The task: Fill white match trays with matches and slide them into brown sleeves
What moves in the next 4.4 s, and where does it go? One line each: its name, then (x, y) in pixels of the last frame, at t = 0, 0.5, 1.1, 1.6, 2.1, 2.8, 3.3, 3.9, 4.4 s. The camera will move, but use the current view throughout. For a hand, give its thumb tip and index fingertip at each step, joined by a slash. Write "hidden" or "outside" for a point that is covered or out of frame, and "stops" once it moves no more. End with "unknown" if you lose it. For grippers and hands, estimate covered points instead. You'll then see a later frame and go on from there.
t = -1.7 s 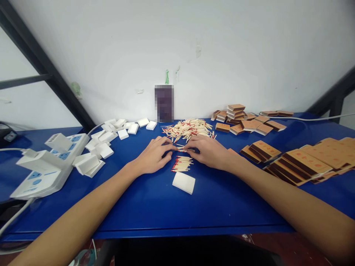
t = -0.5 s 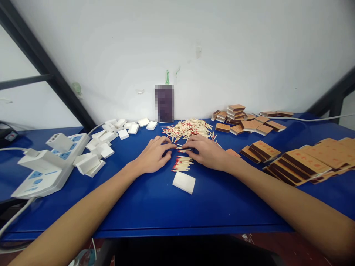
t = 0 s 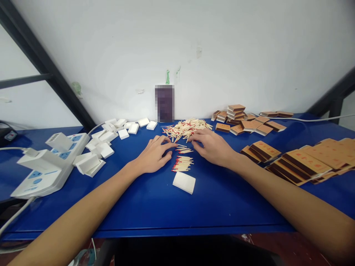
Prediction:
left hand: (171, 152)/(179, 146) (172, 153)/(179, 149) (171, 155)/(181, 150) (171, 154)/(182, 150) (170, 154)/(181, 149) (170, 155)/(182, 152) (171, 153)/(178, 154) (174, 155)/(183, 154) (177, 160)/(183, 153)

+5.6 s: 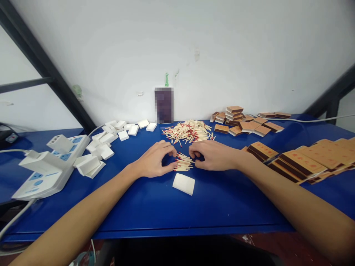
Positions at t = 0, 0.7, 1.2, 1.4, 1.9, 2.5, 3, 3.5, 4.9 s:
left hand: (177, 164)/(176, 159) (172, 153)/(180, 152) (170, 151)/(176, 148) (169, 151)/(174, 144) (167, 150)/(173, 147) (169, 149)/(173, 150) (170, 151)/(173, 154) (169, 149)/(173, 142) (168, 157)/(170, 157)
right hand: (197, 162)/(197, 160) (192, 158)/(193, 158) (189, 145)/(177, 143) (187, 144)/(177, 140) (185, 150)/(176, 151) (180, 151)/(177, 148) (186, 149)/(185, 151) (187, 148)/(174, 148) (182, 150)/(181, 152)

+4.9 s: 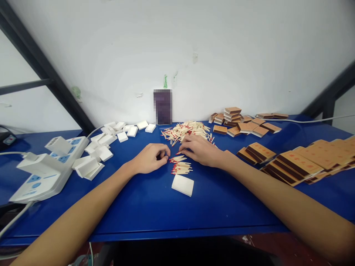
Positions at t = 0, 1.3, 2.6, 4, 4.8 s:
left hand: (167, 158)/(169, 158) (168, 150)/(174, 143) (168, 150)/(171, 149) (172, 158)/(181, 150) (176, 152)/(183, 145)
right hand: (181, 151)/(180, 153) (199, 138)/(197, 140) (182, 147)/(182, 149) (183, 152)/(184, 155) (186, 154)/(179, 153)

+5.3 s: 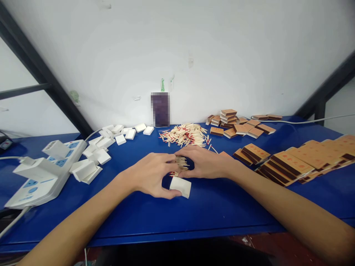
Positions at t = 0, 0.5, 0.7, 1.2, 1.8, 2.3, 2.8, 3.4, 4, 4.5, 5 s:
white match tray: (180, 187) (177, 180) (177, 179) (177, 179) (179, 179) stops
bundle of red-tipped matches: (180, 163) (180, 161) (180, 160) (182, 156) (179, 174) stops
left hand: (179, 193)/(177, 176) (176, 187)/(171, 176) (175, 169)/(176, 163) (173, 188)/(168, 172) (177, 189)/(169, 176) (179, 192)/(170, 177) (179, 192)/(168, 177) (180, 187)/(178, 176) (178, 180)/(179, 179) (183, 180)/(185, 177) (183, 180)/(183, 176)
right hand: (179, 176)/(173, 160) (178, 167)/(174, 162) (179, 163)/(175, 161) (179, 157)/(176, 158) (176, 177)/(174, 178) (180, 180)/(173, 181) (183, 180)/(178, 178) (191, 178)/(191, 179) (189, 180)/(193, 182) (189, 176)/(199, 176) (188, 175)/(192, 178)

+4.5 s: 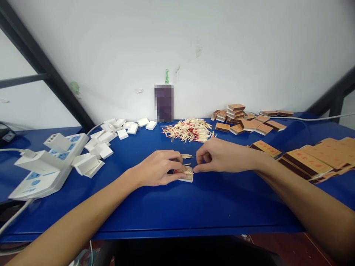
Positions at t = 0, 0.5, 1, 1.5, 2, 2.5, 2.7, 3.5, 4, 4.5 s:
left hand: (186, 176)/(188, 173) (186, 176)/(186, 172) (188, 176)/(186, 176) (170, 157)/(172, 162) (173, 155)/(174, 158) (183, 187)/(174, 175) (184, 186)/(174, 174) (181, 170)/(175, 166) (177, 158)/(177, 154) (179, 158)/(176, 156)
right hand: (193, 173)/(203, 172) (192, 172)/(195, 174) (194, 176)/(192, 175) (189, 186)/(190, 173) (193, 193)/(193, 175) (191, 183)/(189, 173) (190, 183)/(189, 173) (187, 187)/(189, 169) (182, 163)/(177, 156) (181, 157)/(177, 157)

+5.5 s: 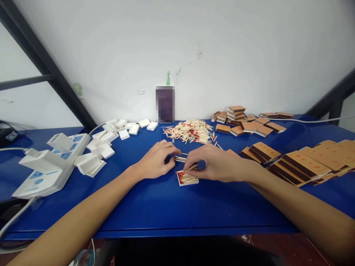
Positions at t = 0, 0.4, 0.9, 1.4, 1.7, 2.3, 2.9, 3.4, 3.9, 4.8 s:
white match tray: (187, 177) (186, 177) (186, 177) (186, 174) (185, 171) (185, 169) stops
bundle of red-tipped matches: (187, 178) (186, 178) (186, 177) (186, 174) (185, 171) (186, 168) stops
few red-tipped matches: (180, 159) (180, 158) (178, 160) (177, 159) (175, 159) (187, 165) (183, 165) stops
left hand: (173, 159)/(181, 157) (180, 160)/(182, 157) (179, 160)/(174, 162) (177, 161)/(170, 161) (174, 162)/(167, 162) (187, 168)/(178, 168) (177, 167)/(171, 162) (178, 165)/(170, 167) (183, 173)/(177, 163) (181, 168)/(185, 166)
right hand: (190, 173)/(186, 177) (187, 175)/(186, 179) (190, 180)/(185, 174) (193, 178)/(191, 173) (191, 177)/(190, 170) (189, 174)/(185, 160) (193, 172)/(191, 162) (192, 168)/(195, 168) (193, 166)/(194, 168) (192, 169)/(190, 165)

